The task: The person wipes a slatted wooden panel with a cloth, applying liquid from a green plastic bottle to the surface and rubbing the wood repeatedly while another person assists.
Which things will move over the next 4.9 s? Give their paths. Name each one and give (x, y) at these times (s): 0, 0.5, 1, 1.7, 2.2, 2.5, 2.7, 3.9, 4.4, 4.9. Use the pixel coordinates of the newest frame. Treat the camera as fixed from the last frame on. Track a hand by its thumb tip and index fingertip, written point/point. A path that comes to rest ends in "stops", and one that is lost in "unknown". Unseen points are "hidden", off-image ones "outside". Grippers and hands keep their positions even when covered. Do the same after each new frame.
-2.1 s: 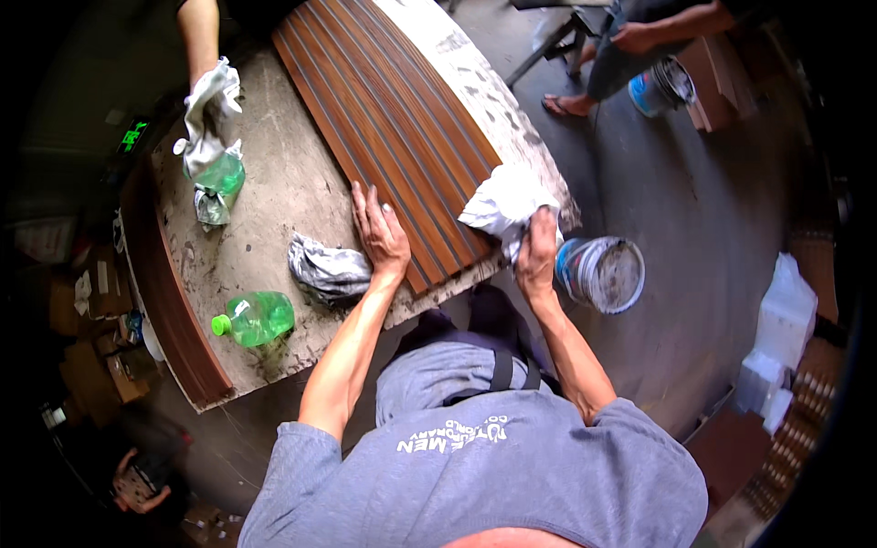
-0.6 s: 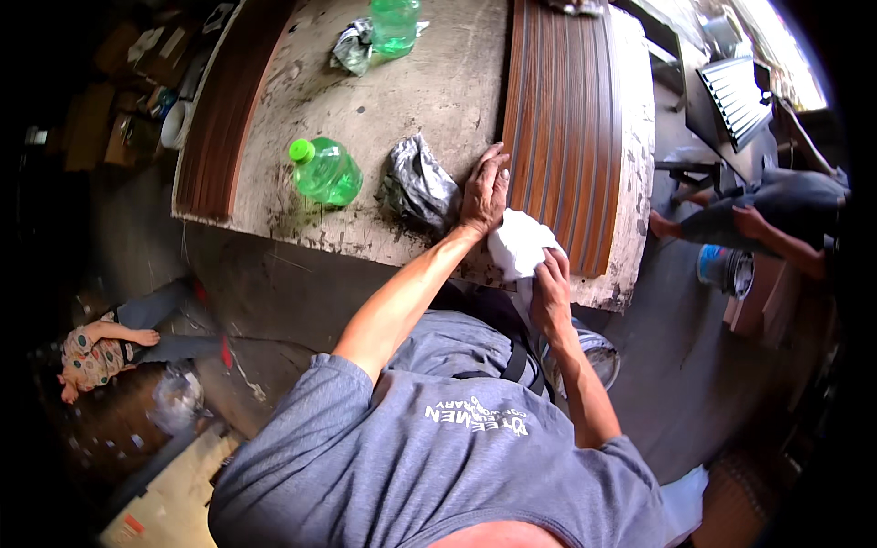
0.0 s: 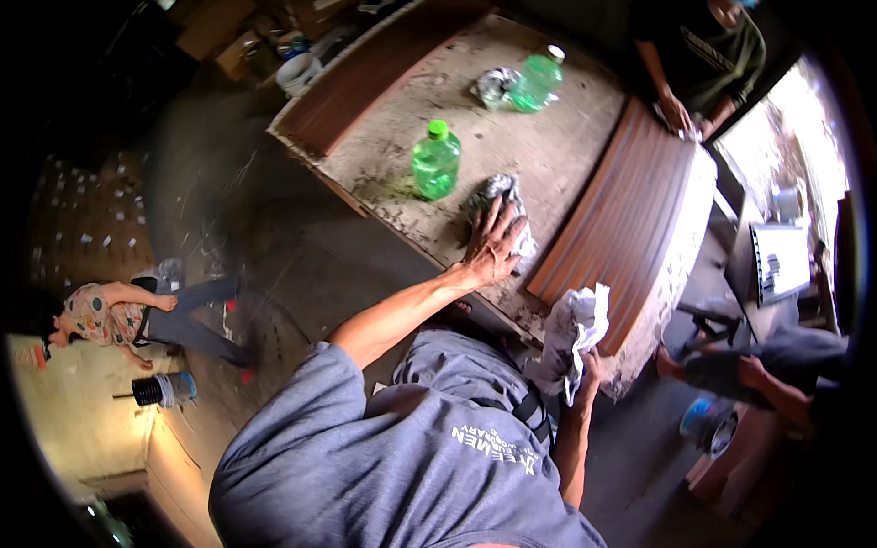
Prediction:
white cloth: (573, 333) (568, 315) (518, 273) (541, 307) (543, 351) (538, 405) (531, 421) (500, 453) (502, 452) (494, 452)
left hand: (516, 250)/(523, 219) (514, 236)/(519, 213) (436, 246)/(440, 232) (461, 262)/(469, 255) (520, 281)/(546, 267) (519, 282)/(548, 259) (512, 277)/(551, 253) (518, 272)/(560, 248) (518, 270)/(557, 255) (506, 280)/(542, 277)
right hand: (581, 351)/(577, 338) (581, 319)/(571, 304) (534, 284)/(528, 274) (554, 313)/(546, 306) (545, 359)/(542, 348) (544, 414)/(543, 401) (535, 428)/(531, 417) (506, 462)/(505, 449) (505, 461)/(505, 449) (495, 463)/(498, 451)

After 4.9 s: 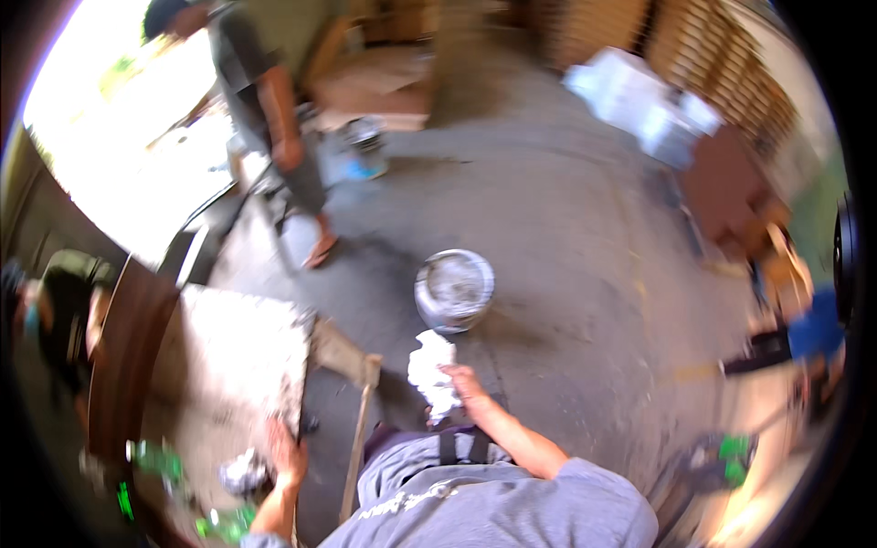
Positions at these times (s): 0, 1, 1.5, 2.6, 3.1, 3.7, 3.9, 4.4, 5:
white cloth: (433, 373) (441, 378) (427, 378) (433, 378) (426, 379) (433, 379) (432, 378) (430, 379) (373, 391)
left hand: (302, 442)/(281, 418) (310, 439)/(286, 414) (304, 439)/(278, 414) (305, 441)/(283, 416) (308, 440)/(284, 414) (309, 439)/(285, 413) (309, 439)/(284, 413) (310, 439)/(285, 413) (317, 429)/(291, 406)
right hand: (440, 365)/(433, 368) (445, 367)/(437, 365) (429, 366)/(422, 370) (436, 368)/(427, 369) (430, 368)/(421, 369) (435, 368)/(427, 367) (435, 368)/(428, 368) (431, 367)/(423, 369) (371, 379)/(364, 382)

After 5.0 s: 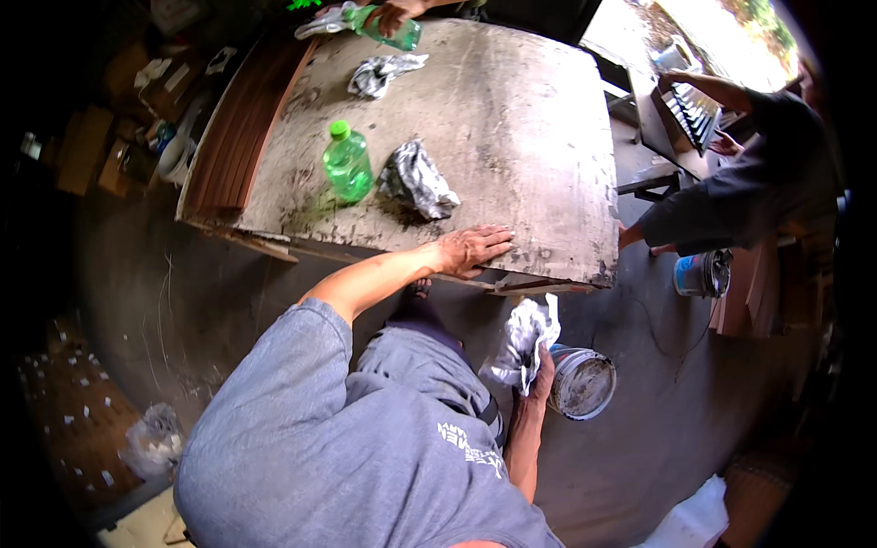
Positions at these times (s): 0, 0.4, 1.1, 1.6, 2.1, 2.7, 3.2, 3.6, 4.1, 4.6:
white cloth: (528, 340) (525, 298) (517, 227) (528, 234) (521, 237) (518, 243) (480, 198) (368, 179) stops
stained grey rag: (417, 181) (417, 181) (417, 181) (417, 181) (417, 181) (417, 181) (399, 208) (293, 204) (408, 167) (454, 168)
green bottle with green cap: (347, 163) (347, 163) (347, 163) (347, 165) (338, 144) (335, 132) stops
left hand: (479, 267)/(509, 242) (430, 257)/(434, 248) (337, 215)/(317, 195) (373, 201)/(329, 166) (355, 164)/(344, 156) (356, 222)/(350, 196) (374, 215)/(383, 194) (277, 198)/(298, 194) (393, 161)/(418, 162) (433, 161)/(453, 172)
right hand: (542, 341)/(533, 325) (553, 300)/(538, 284) (533, 230)/(527, 227) (546, 240)/(538, 232) (536, 247)/(533, 243) (545, 254)/(530, 243) (511, 205)/(495, 197) (403, 196)/(414, 193) (426, 190)/(444, 175) (500, 189)/(503, 181)

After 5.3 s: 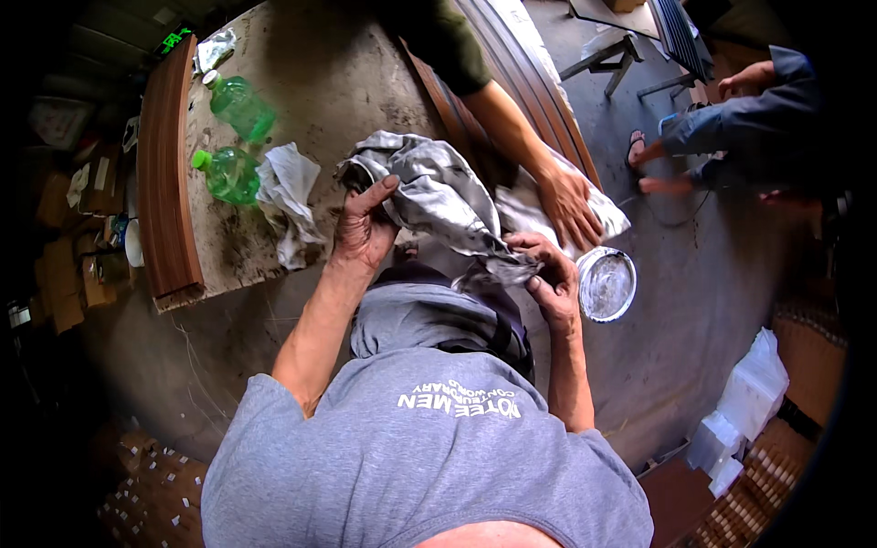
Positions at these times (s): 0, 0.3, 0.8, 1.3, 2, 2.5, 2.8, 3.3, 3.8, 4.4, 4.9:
stained grey rag: (436, 199) (531, 221) (566, 334) (587, 322) (604, 212) (587, 193) (586, 179) (498, 118) (496, 146) (506, 128) (505, 132)
left hand: (385, 174)/(387, 148) (509, 232)/(504, 196) (514, 317)/(506, 309) (542, 309)/(532, 313) (557, 227)/(555, 229) (543, 216)/(542, 212) (538, 192)/(537, 189) (437, 180)/(409, 169) stops
right hand: (523, 274)/(521, 253) (546, 248)/(537, 225) (585, 316)/(592, 308) (617, 297)/(613, 283) (617, 189)/(607, 180) (603, 171)/(599, 167) (599, 153)/(592, 148) (492, 136)/(485, 90) (488, 173)/(462, 141) (489, 130)/(472, 95) (502, 166)/(480, 137)

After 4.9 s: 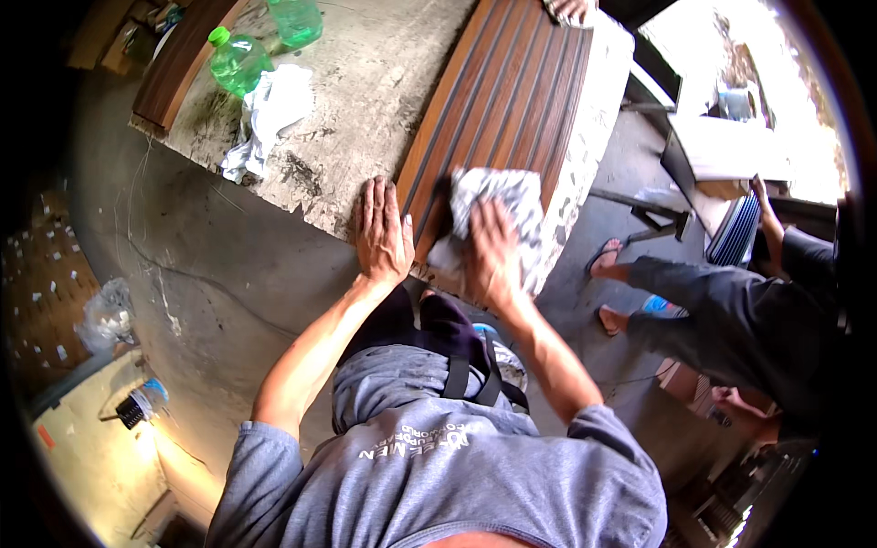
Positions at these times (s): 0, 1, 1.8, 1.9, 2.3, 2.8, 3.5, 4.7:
stained grey rag: (493, 222) (474, 133) (440, 226) (459, 172) (480, 221) (481, 246) (482, 151) (491, 140)
left hand: (405, 217)/(391, 182) (405, 219)/(388, 187) (371, 208)/(358, 181) (378, 206)/(367, 182) (396, 212)/(390, 184) (393, 219)/(390, 190) (395, 193)/(394, 163) (382, 188)/(382, 162)
right hand: (466, 245)/(470, 207) (452, 125)/(456, 87) (432, 239)/(410, 221) (443, 179)/(427, 157) (473, 233)/(464, 201) (470, 257)/(468, 221) (451, 162)/(456, 126) (467, 143)/(464, 118)

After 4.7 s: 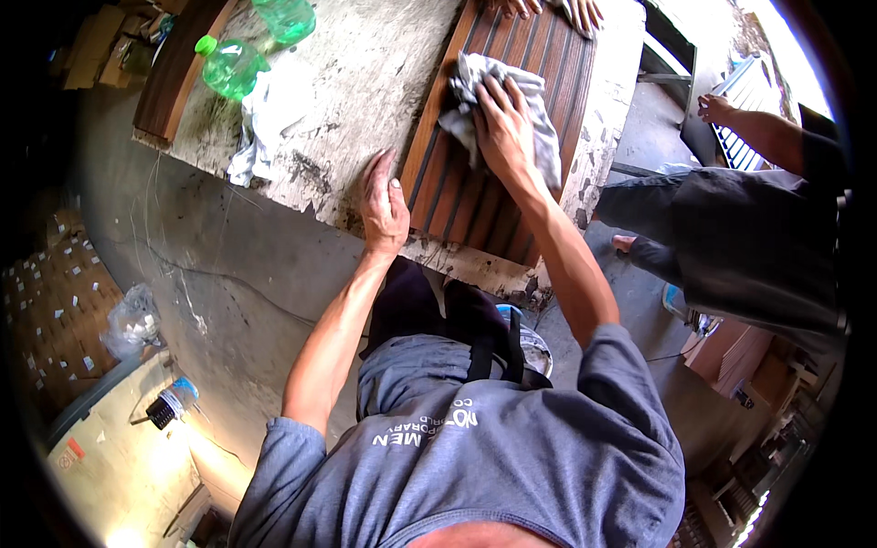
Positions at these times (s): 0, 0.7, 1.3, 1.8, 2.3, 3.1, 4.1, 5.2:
stained grey rag: (502, 115) (461, 218) (463, 224) (516, 186) (431, 213) (489, 192) (494, 221) (429, 194)
left hand: (392, 176)/(390, 149) (382, 174)/(399, 148) (405, 126)/(421, 98) (436, 123)/(456, 100) (433, 118)/(449, 98) (434, 124)/(454, 101) (434, 121)/(452, 96) (424, 104)/(429, 77)
right hand: (476, 121)/(470, 95) (451, 230)/(434, 199) (451, 232)/(444, 202) (505, 178)/(529, 155) (411, 216)/(427, 180) (478, 181)/(507, 158) (486, 221)/(511, 193) (418, 190)/(425, 151)

